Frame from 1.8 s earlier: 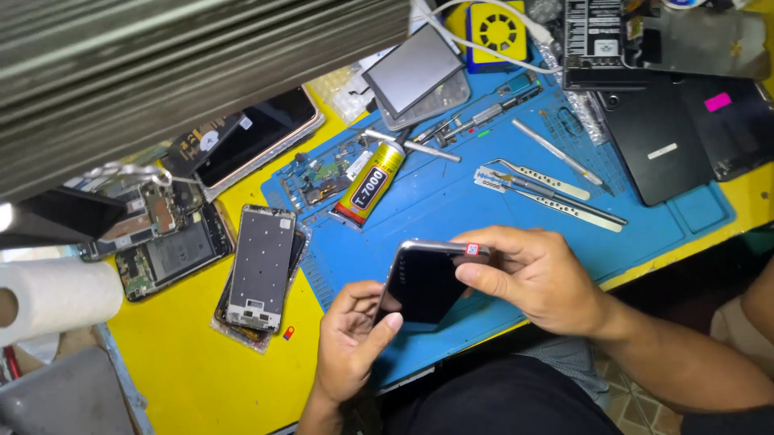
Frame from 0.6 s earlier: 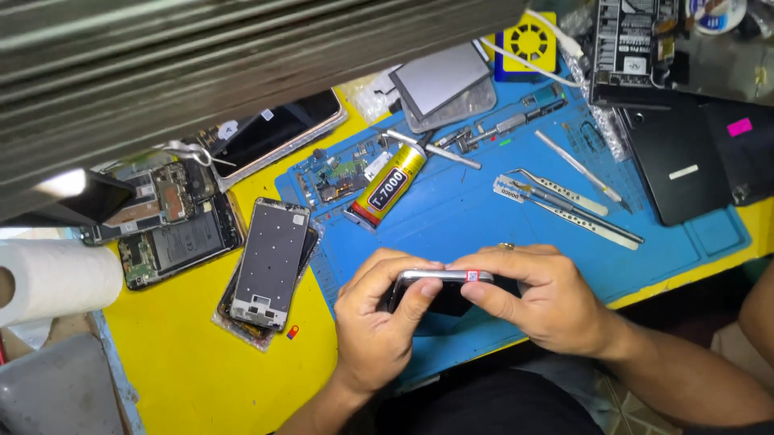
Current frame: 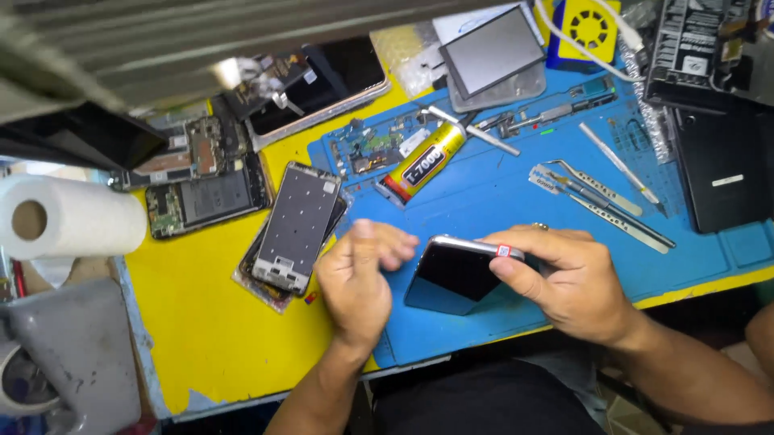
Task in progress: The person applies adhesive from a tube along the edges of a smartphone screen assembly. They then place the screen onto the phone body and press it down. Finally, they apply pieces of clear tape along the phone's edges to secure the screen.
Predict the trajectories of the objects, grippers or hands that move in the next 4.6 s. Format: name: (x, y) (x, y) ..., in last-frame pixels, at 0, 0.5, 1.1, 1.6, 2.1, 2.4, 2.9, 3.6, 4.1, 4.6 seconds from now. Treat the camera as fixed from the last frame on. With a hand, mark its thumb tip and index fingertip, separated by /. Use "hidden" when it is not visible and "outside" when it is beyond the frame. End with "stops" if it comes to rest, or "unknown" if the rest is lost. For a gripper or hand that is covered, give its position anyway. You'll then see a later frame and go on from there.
black smartphone with red tab: (457, 273) (426, 334) outside outside outside outside outside outside outside outside
gray tape dispenser: (66, 362) (66, 362) (77, 345) (115, 344) (214, 353) (209, 359) (199, 364) stops
piece of clear tape: hidden hidden hidden hidden hidden hidden hidden (290, 374) outside outside
left hand: (364, 225)/(400, 255) (384, 359)/(400, 331) outside outside outside outside (288, 430)/(306, 434) outside outside outside
right hand: (494, 265)/(484, 247) (472, 289)/(464, 281) outside (152, 434)/(119, 400) (250, 433)/(233, 398) (240, 426)/(239, 409) (257, 407)/(259, 406) (293, 378)/(292, 374) outside outside

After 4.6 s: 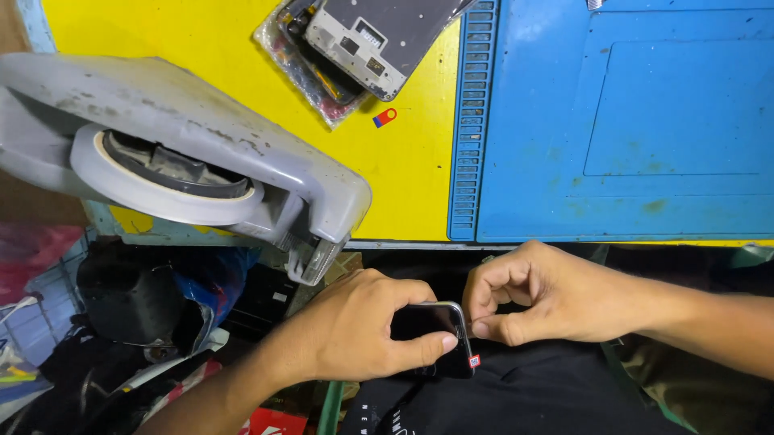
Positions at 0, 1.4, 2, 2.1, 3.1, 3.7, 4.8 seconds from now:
black smartphone with red tab: (432, 340) (452, 358) (466, 357) (465, 359) (498, 371) (499, 370) (485, 352)
piece of clear tape: (466, 330) (478, 349) (487, 321) (492, 325) (535, 357) (530, 354) hidden
left hand: (450, 340)/(422, 330) (470, 364)/(456, 342) (462, 323)/(477, 354) (460, 294)/(485, 351) (499, 364)/(485, 340) (500, 377)/(478, 336) (475, 286)/(500, 335)
right hand: (478, 337)/(484, 336) (490, 351)/(484, 354) (491, 320)/(489, 287) (517, 292)/(500, 276) (539, 360)/(545, 353) (532, 354)/(535, 354) (601, 359)/(578, 305)

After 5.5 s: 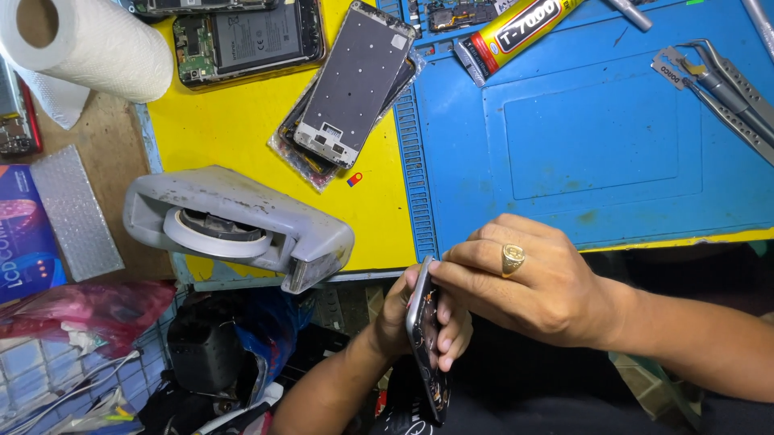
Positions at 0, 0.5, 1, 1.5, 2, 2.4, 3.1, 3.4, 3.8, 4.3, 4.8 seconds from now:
black smartphone with red tab: (427, 338) (420, 340) (438, 340) (443, 340) (452, 357) (457, 355) (430, 354) (420, 354) (396, 358) (318, 343) (304, 339)
piece of clear tape: (432, 263) (440, 268) (448, 272) (456, 276) (460, 338) (463, 342) (436, 325) hidden hidden hidden hidden
left hand: (413, 274)/(445, 323) (407, 270)/(442, 323) (419, 275)/(454, 325) (433, 302)/(456, 334) (449, 358)/(451, 337) (454, 364)/(444, 336) (418, 340)/(438, 342) (414, 316)/(440, 348) (361, 312)/(397, 332) (288, 340)/(303, 325) (298, 346)/(293, 310)
right hand: (449, 292)/(432, 262) (439, 284)/(433, 258) (463, 298)/(453, 268) (477, 290)/(473, 274) (469, 335)/(458, 342) (468, 339)/(478, 345) (443, 325)/(447, 317) (436, 318)/(430, 293) (438, 262)/(441, 281) (302, 295)/(291, 272) (296, 277)/(301, 271)

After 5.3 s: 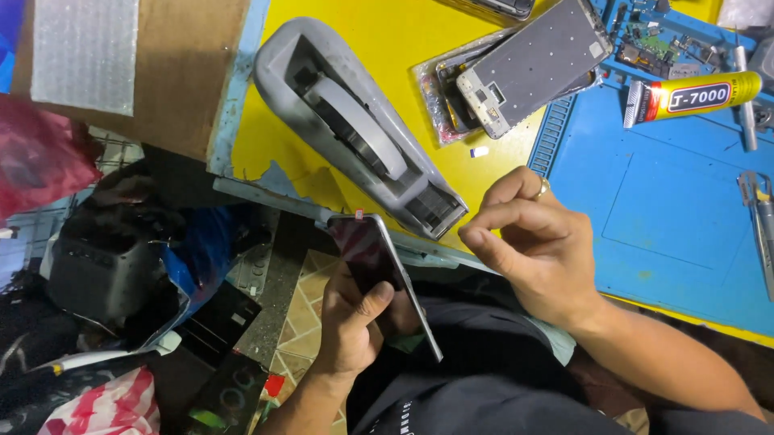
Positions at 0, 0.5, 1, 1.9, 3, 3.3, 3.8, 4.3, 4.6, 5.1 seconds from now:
black smartphone with red tab: (385, 285) (389, 294) (392, 318) (404, 339) (400, 341) (365, 289) (342, 258) (343, 263) (347, 263) (340, 262)
piece of clear tape: (462, 230) (459, 226) (440, 332) (443, 359) hidden hidden hidden hidden hidden hidden
piece of clear tape: hidden hidden hidden hidden hidden hidden hidden hidden (444, 252) (447, 236)
left hand: (390, 287)/(388, 264) (404, 301)/(379, 236) (411, 332)/(393, 296) (429, 359)/(412, 308) (395, 354)/(406, 320) (367, 317)/(363, 273) (351, 287)/(345, 234) (352, 288)/(347, 249) (361, 293)/(353, 256) (354, 289)/(349, 259)
right hand: (465, 234)/(468, 231) (465, 223)/(462, 227) (449, 335)/(456, 340) (450, 362)/(452, 364) (427, 325)/(438, 312) (451, 242)/(443, 201) (431, 234)/(432, 225) (446, 235)/(447, 230) (456, 260)/(458, 260) (459, 240)/(455, 237)

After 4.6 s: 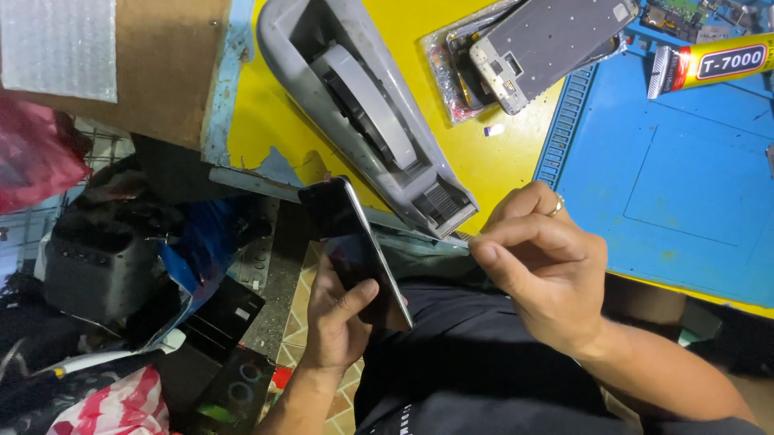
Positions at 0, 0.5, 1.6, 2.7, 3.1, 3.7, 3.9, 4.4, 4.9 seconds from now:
black smartphone with red tab: (356, 254) (349, 253) (528, 272) (532, 262) (534, 259) (532, 264) (537, 264) (502, 268) (515, 262)
piece of clear tape: (464, 239) (465, 222) (586, 317) (548, 342) (550, 345) (555, 346) (553, 347) (548, 344) hidden
left hand: (373, 285)/(362, 246) (365, 281)/(357, 250) (537, 319)/(529, 267) (545, 332)/(522, 281) (551, 333)/(526, 275) (548, 342)/(531, 285) (553, 336)/(543, 293) (501, 322)/(507, 294) (508, 305)/(515, 290)
right hand: (478, 248)/(480, 247) (478, 225)/(473, 222) (602, 316)/(595, 327) (555, 345)/(563, 351) (557, 346)/(562, 352) (562, 347)/(557, 349) (558, 348)/(550, 349) (550, 346)/(544, 341) (547, 341)/(545, 341)

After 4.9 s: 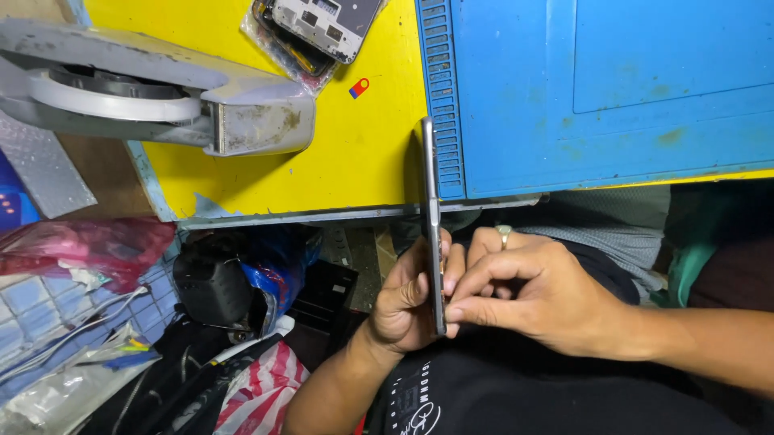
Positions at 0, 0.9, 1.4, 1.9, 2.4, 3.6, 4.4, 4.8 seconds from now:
black smartphone with red tab: (433, 226) (483, 230) (390, 267) (333, 295) (294, 273) (325, 270) (362, 280) (391, 273)
piece of clear tape: hidden hidden hidden hidden hidden (244, 128) (393, 251) (428, 246)
left hand: (425, 279)/(446, 255) (463, 300)/(455, 250) (318, 239)/(353, 217) (291, 257)/(295, 231) (273, 243)/(274, 228) (304, 223)/(306, 219) (380, 242)/(370, 229) (421, 247)/(394, 228)
right hand: (451, 316)/(452, 315) (525, 228)/(510, 180) (435, 316)/(445, 271) (236, 139)/(200, 87) (198, 150)/(192, 138) (250, 134)/(252, 127) (402, 251)/(408, 253) (431, 249)/(442, 248)

